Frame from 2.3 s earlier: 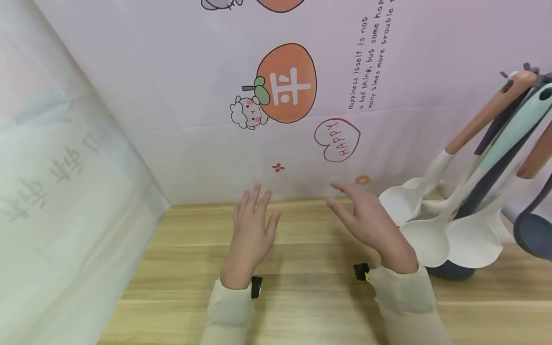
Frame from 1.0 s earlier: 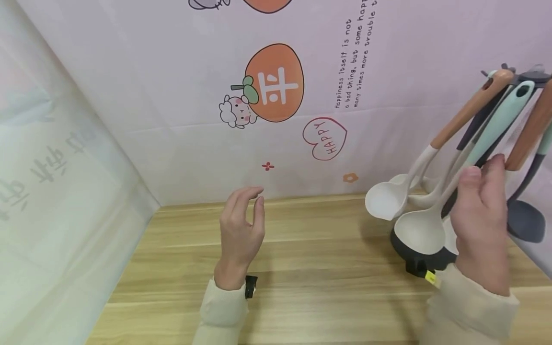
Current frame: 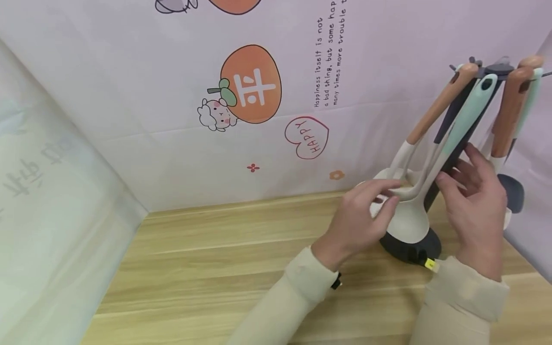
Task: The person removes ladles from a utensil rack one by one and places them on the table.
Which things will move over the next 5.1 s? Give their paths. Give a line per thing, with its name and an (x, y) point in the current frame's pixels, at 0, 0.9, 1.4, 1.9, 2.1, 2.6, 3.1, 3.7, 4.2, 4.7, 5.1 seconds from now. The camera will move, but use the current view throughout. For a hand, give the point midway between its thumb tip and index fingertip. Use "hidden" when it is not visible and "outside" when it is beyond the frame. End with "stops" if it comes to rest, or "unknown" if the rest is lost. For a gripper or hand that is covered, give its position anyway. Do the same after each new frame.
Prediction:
black utensil rack: (448, 170) (442, 169) (443, 166) (443, 165) (443, 165) (442, 166) (441, 165) (440, 166) (440, 166) (441, 166) (436, 166)
mint-handled grey ladle: (442, 161) (436, 166) (430, 163) (417, 156) (404, 150) (336, 161) (324, 206) (351, 231) stops
left hand: (405, 191) (440, 168) (433, 165) (423, 157) (409, 154) (344, 158) (330, 194) (357, 222) (360, 228) (356, 228) (355, 229)
right hand: (459, 161) (448, 166) (453, 160) (451, 166) (452, 167) (453, 167) (452, 168) (452, 168) (451, 168) (446, 166) (438, 169)

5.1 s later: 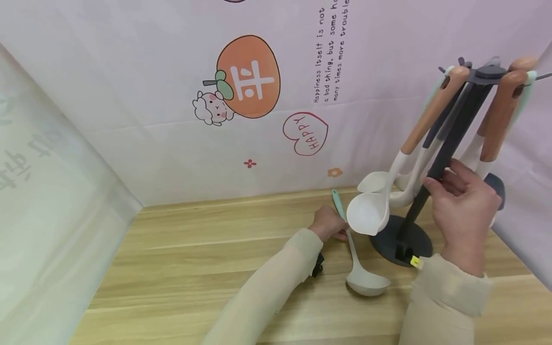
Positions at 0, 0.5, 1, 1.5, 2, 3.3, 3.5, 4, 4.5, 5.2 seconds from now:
black utensil rack: (439, 167) (417, 167) (407, 168) (408, 168) (410, 167) (411, 168) (415, 168) (418, 165) stops
wooden-handled white ladle: (403, 155) (403, 155) (403, 155) (403, 155) (403, 155) (370, 155) (363, 154) (308, 159) (300, 174) (304, 197)
left hand: (352, 227) (353, 221) (350, 216) (335, 220) (356, 154) (380, 145) (372, 143) (317, 150) (309, 166) (312, 185)
right hand: (439, 169) (420, 167) (410, 166) (413, 169) (412, 168) (412, 167) (415, 168) stops

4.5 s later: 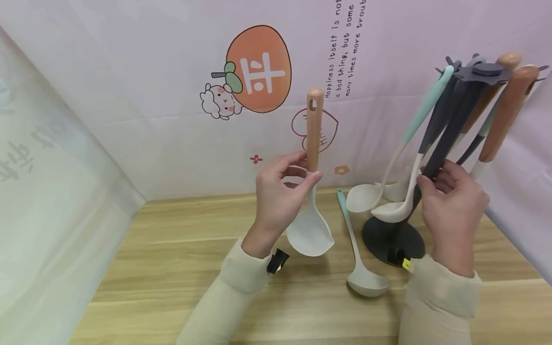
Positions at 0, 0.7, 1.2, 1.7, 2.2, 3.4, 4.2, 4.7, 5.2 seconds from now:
wooden-handled white ladle: (312, 172) (314, 196) (318, 207) (318, 215) (315, 222) (316, 226) (318, 227) (329, 267) (329, 267)
left hand: (321, 165) (321, 183) (323, 195) (324, 205) (321, 214) (323, 219) (323, 219) (320, 209) (385, 167)
right hand: (432, 170) (432, 170) (431, 169) (431, 169) (432, 169) (436, 168) (444, 167) stops

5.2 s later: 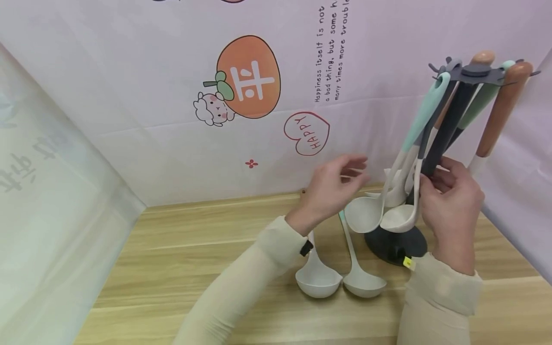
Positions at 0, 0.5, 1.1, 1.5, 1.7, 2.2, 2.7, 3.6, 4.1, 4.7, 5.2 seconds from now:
mint-handled slim ladle: (401, 157) (405, 156) (411, 152) (411, 148) (411, 147) (381, 154) (327, 164) (266, 212) (270, 227) (275, 236) (278, 239)
left hand: (373, 168) (411, 146) (428, 115) (428, 113) (425, 110) (393, 113) (334, 129) (273, 171) (277, 191) (282, 203) (286, 208)

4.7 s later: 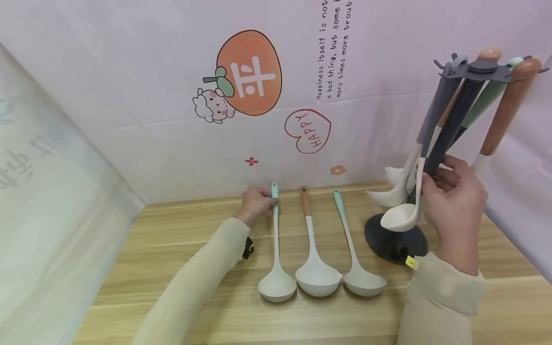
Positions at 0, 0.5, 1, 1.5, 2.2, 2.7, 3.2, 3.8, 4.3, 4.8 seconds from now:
mint-handled slim ladle: (276, 235) (278, 238) (280, 239) (278, 240) (280, 241) (280, 241) (286, 274) stops
dark gray-handled white ladle: (423, 158) (423, 158) (423, 158) (423, 158) (423, 158) (423, 158) (423, 158) (423, 158) (423, 158) (434, 160)
left hand: (283, 201) (286, 206) (288, 212) (288, 216) (288, 216) (287, 217) (291, 202) (368, 150) (434, 129) (446, 128)

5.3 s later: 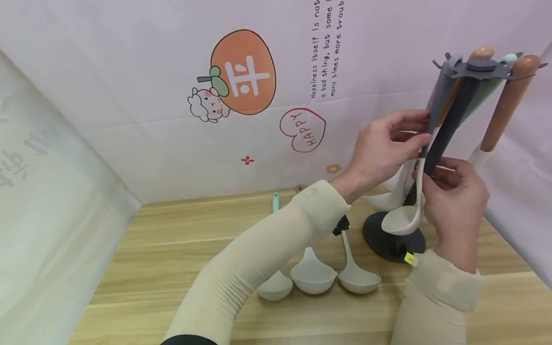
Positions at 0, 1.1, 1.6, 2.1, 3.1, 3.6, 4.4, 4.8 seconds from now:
black utensil rack: (432, 161) (430, 161) (431, 162) (427, 160) (410, 159) stops
dark gray-handled white ladle: (422, 158) (399, 147) (346, 148) (283, 165) (242, 189) (236, 207) (246, 224) (250, 228)
left hand: (436, 126) (407, 112) (346, 113) (279, 136) (246, 167) (243, 186) (254, 208) (259, 213)
right hand: (429, 165) (429, 161) (430, 164) (426, 164) (402, 166) stops

